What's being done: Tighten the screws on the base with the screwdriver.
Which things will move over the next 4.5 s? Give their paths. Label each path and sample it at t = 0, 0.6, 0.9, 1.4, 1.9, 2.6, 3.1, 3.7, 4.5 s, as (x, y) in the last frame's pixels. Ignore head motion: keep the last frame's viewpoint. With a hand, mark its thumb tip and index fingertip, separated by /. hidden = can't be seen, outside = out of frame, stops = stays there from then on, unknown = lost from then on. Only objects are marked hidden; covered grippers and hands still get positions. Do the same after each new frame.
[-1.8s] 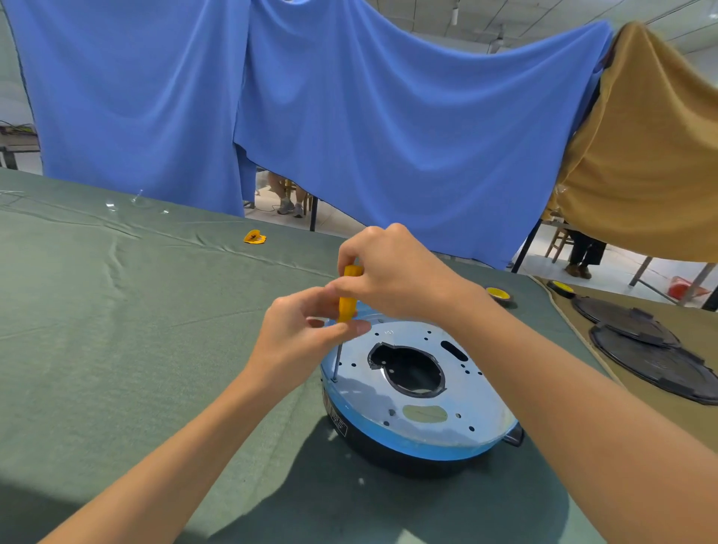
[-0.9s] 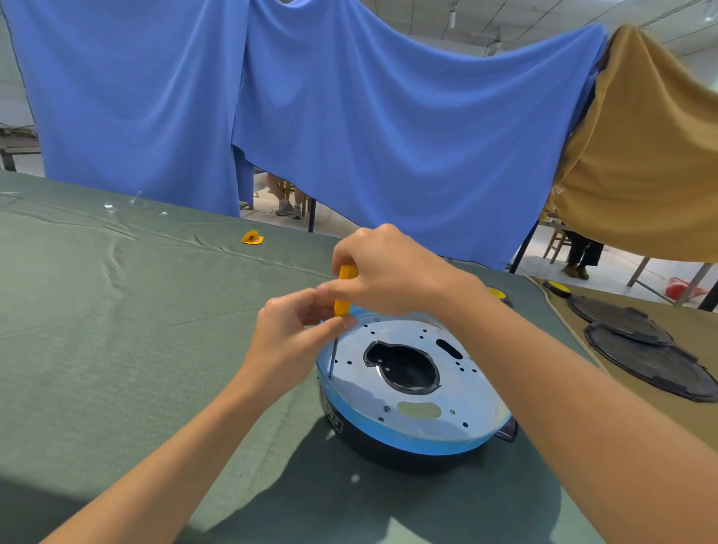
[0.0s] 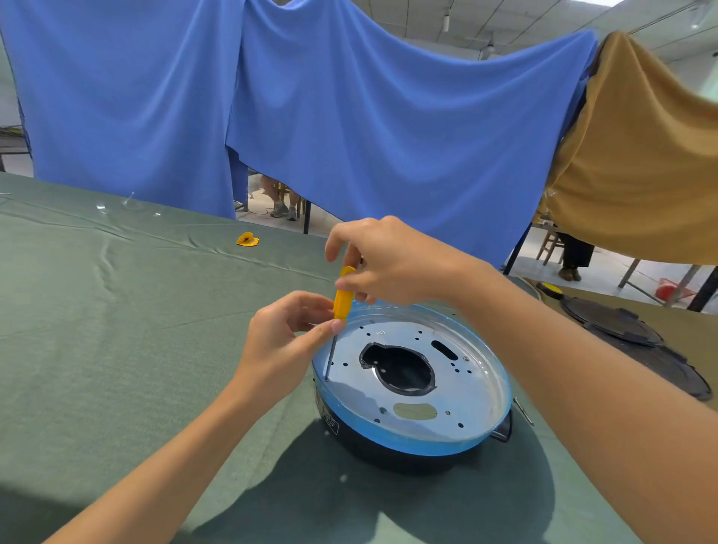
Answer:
yellow-handled screwdriver: (340, 312) (340, 317) (335, 314) (340, 316) (341, 317) (339, 323) (339, 320) (347, 328) (340, 323)
left hand: (342, 326)/(338, 307) (345, 320)/(334, 291) (350, 325)/(330, 293) (343, 325)/(332, 291) (351, 327)/(337, 291) (352, 338)/(355, 329) (346, 330)/(347, 329) (310, 326)/(340, 329) (310, 328)/(335, 326)
right hand: (330, 281)/(331, 269) (332, 281)/(340, 284) (304, 273)/(351, 279) (310, 282)/(355, 282) (314, 284)/(347, 288) (328, 297)/(339, 301) (318, 293)/(351, 299) (327, 314)/(356, 324) (335, 323)/(346, 319)

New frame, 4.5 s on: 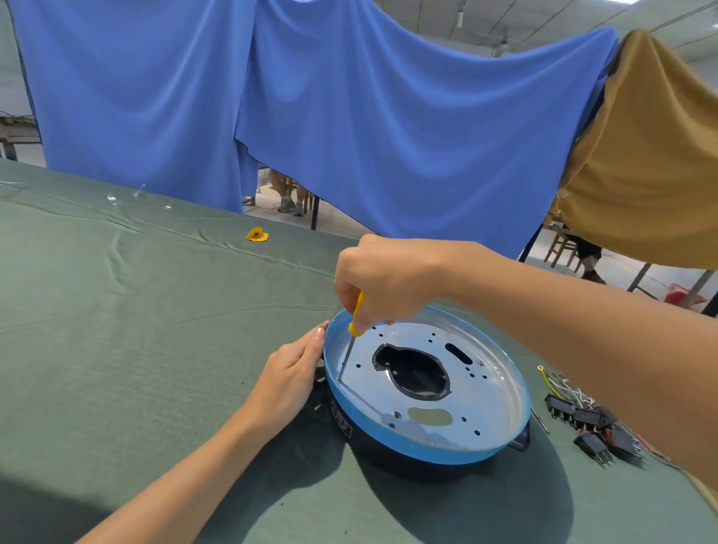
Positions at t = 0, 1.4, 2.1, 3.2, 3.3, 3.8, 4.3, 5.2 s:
yellow-handled screwdriver: (356, 324) (357, 327) (361, 333) (357, 332) (357, 332) (397, 300) (420, 317) (514, 363)
round blue and black appliance base: (423, 388) (424, 389) (422, 389) (423, 389) (424, 389) (424, 388) (418, 385) (392, 349)
left hand: (322, 327)/(348, 325) (322, 327)/(349, 349) (321, 328)/(346, 350) (321, 327)/(343, 353) (322, 327)/(345, 353) (318, 324)/(329, 356) (320, 363)/(318, 365) (309, 319)/(312, 319)
right hand: (351, 324)/(362, 319) (351, 315)/(362, 321) (354, 327)/(375, 326) (352, 324)/(363, 324) (347, 320)/(367, 325) (393, 290)/(418, 312) (422, 309)/(426, 331) (511, 376)/(507, 377)

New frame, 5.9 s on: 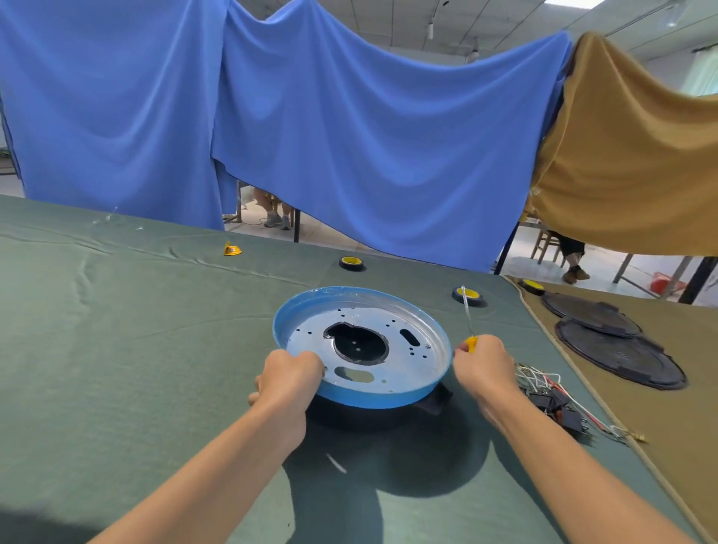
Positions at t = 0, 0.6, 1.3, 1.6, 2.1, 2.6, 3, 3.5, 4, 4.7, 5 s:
yellow-handled screwdriver: (471, 342) (446, 339) (497, 296) (451, 300) (430, 295) (433, 272) (370, 308) (346, 322) (356, 310) (353, 315) (363, 337)
round blue and black appliance base: (361, 353) (330, 288) (342, 330) (351, 342) (357, 347) (362, 350) stops
left hand: (310, 368)/(301, 358) (308, 273)/(285, 219) (358, 362)/(389, 340) (396, 400)/(397, 371) (376, 418)/(401, 383) (317, 352)/(314, 331) (321, 360)/(318, 340) (321, 358)/(321, 337) (320, 357)/(322, 335) (324, 386)/(323, 341) (326, 404)/(325, 342)
right hand: (463, 356)/(458, 360) (432, 350)/(425, 355) (463, 292)/(461, 293) (411, 298)/(415, 303) (390, 300)/(388, 300) (397, 273)/(395, 279) (341, 330)/(335, 330) (323, 342)/(318, 344) (327, 335)/(326, 337) (332, 345)/(330, 350) (339, 380)/(354, 362)

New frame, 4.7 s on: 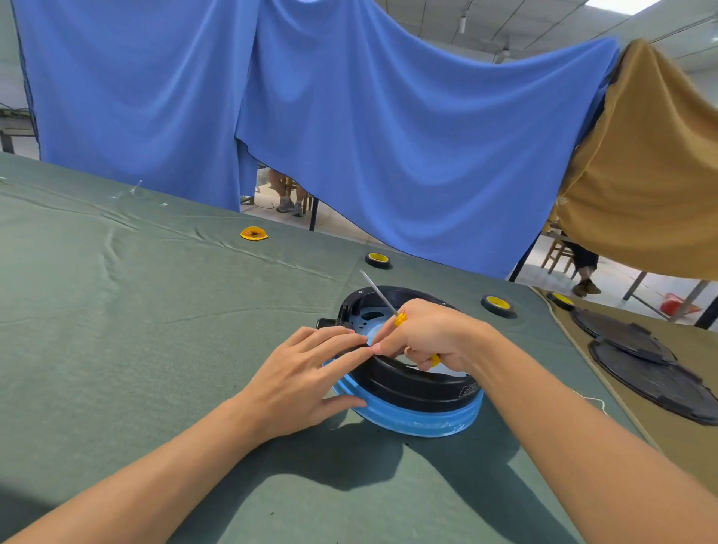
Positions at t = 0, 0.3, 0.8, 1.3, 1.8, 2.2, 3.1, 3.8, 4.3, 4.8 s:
yellow-handled screwdriver: (401, 320) (413, 345) (425, 331) (386, 335) (391, 328) (523, 307) (532, 400) (545, 322) (511, 299) (436, 287)
round blue and black appliance base: (407, 363) (409, 362) (412, 372) (412, 371) (407, 363) (417, 357) (407, 347) (423, 292) (416, 334) (400, 348)
long metal screw: (537, 429) (537, 429) (537, 429) (537, 429) (537, 429) (537, 429) (526, 432) (496, 342) (457, 323) (397, 310)
left hand: (367, 393)/(367, 345) (368, 412)/(370, 346) (373, 423)/(374, 358) (373, 424)/(375, 353) (377, 413)/(378, 343) (403, 424)/(400, 355) (413, 406)/(405, 345) (448, 246)/(388, 228) (360, 253)/(348, 291) (334, 286)/(320, 339)
right hand: (377, 349)/(373, 354) (387, 390)/(400, 371) (380, 340)/(405, 363) (360, 344)/(385, 359) (369, 339)/(384, 352) (511, 314)/(512, 330) (549, 410)/(544, 403) (501, 329)/(510, 325) (464, 305)/(470, 306) (399, 294)/(403, 293)

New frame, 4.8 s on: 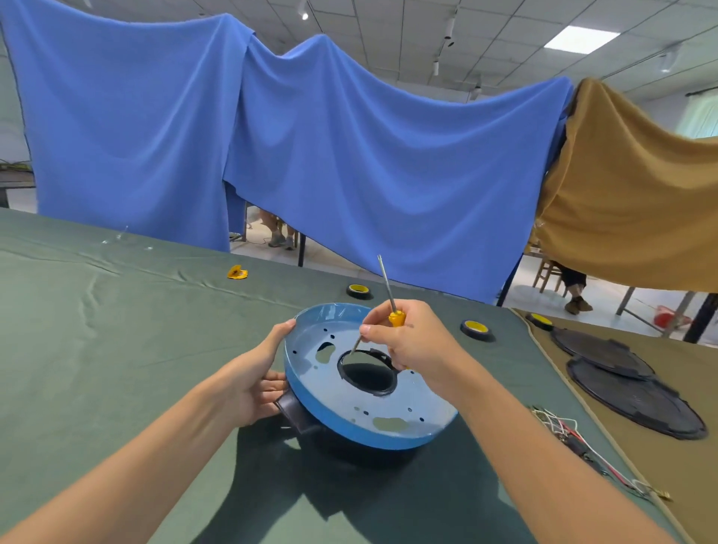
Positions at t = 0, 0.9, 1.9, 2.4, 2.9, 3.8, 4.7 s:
yellow-handled screwdriver: (396, 317) (328, 316) (312, 327) (307, 331) (307, 333) (311, 340) (312, 348)
round blue and black appliance base: (368, 379) (359, 387) (363, 386) (361, 388) (364, 390) (364, 390) (368, 396)
long metal screw: (358, 342) (295, 344) hidden hidden hidden hidden hidden
left hand: (301, 322)/(290, 374) (292, 361)/(288, 380) (295, 354)/(297, 382) (292, 358)/(295, 386) (294, 360)/(295, 387) (295, 361)/(296, 387) (293, 352)/(303, 412)
right hand: (361, 327)/(365, 325) (295, 330)/(300, 328) (286, 354)/(289, 351) (284, 360)/(285, 353) (281, 357)/(296, 352) (296, 356)/(294, 355) (295, 372)/(299, 373)

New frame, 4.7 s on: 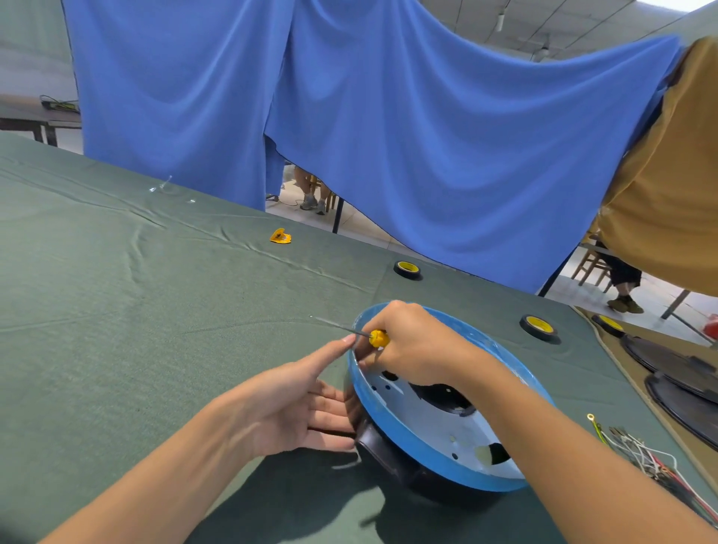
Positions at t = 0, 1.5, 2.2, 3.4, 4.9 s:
yellow-handled screwdriver: (378, 338) (450, 333) (415, 322) (383, 335) (379, 335)
round blue and black appliance base: (444, 404) (455, 405) (452, 410) (457, 412) (450, 409)
left hand: (363, 344)/(361, 406) (374, 354)/(353, 408) (371, 351)/(354, 392) (369, 348)/(361, 374) (368, 346)/(358, 374)
right hand: (357, 362)/(362, 364) (438, 340)/(441, 335) (405, 303)/(415, 280) (371, 305)/(373, 291) (350, 301)/(381, 286)

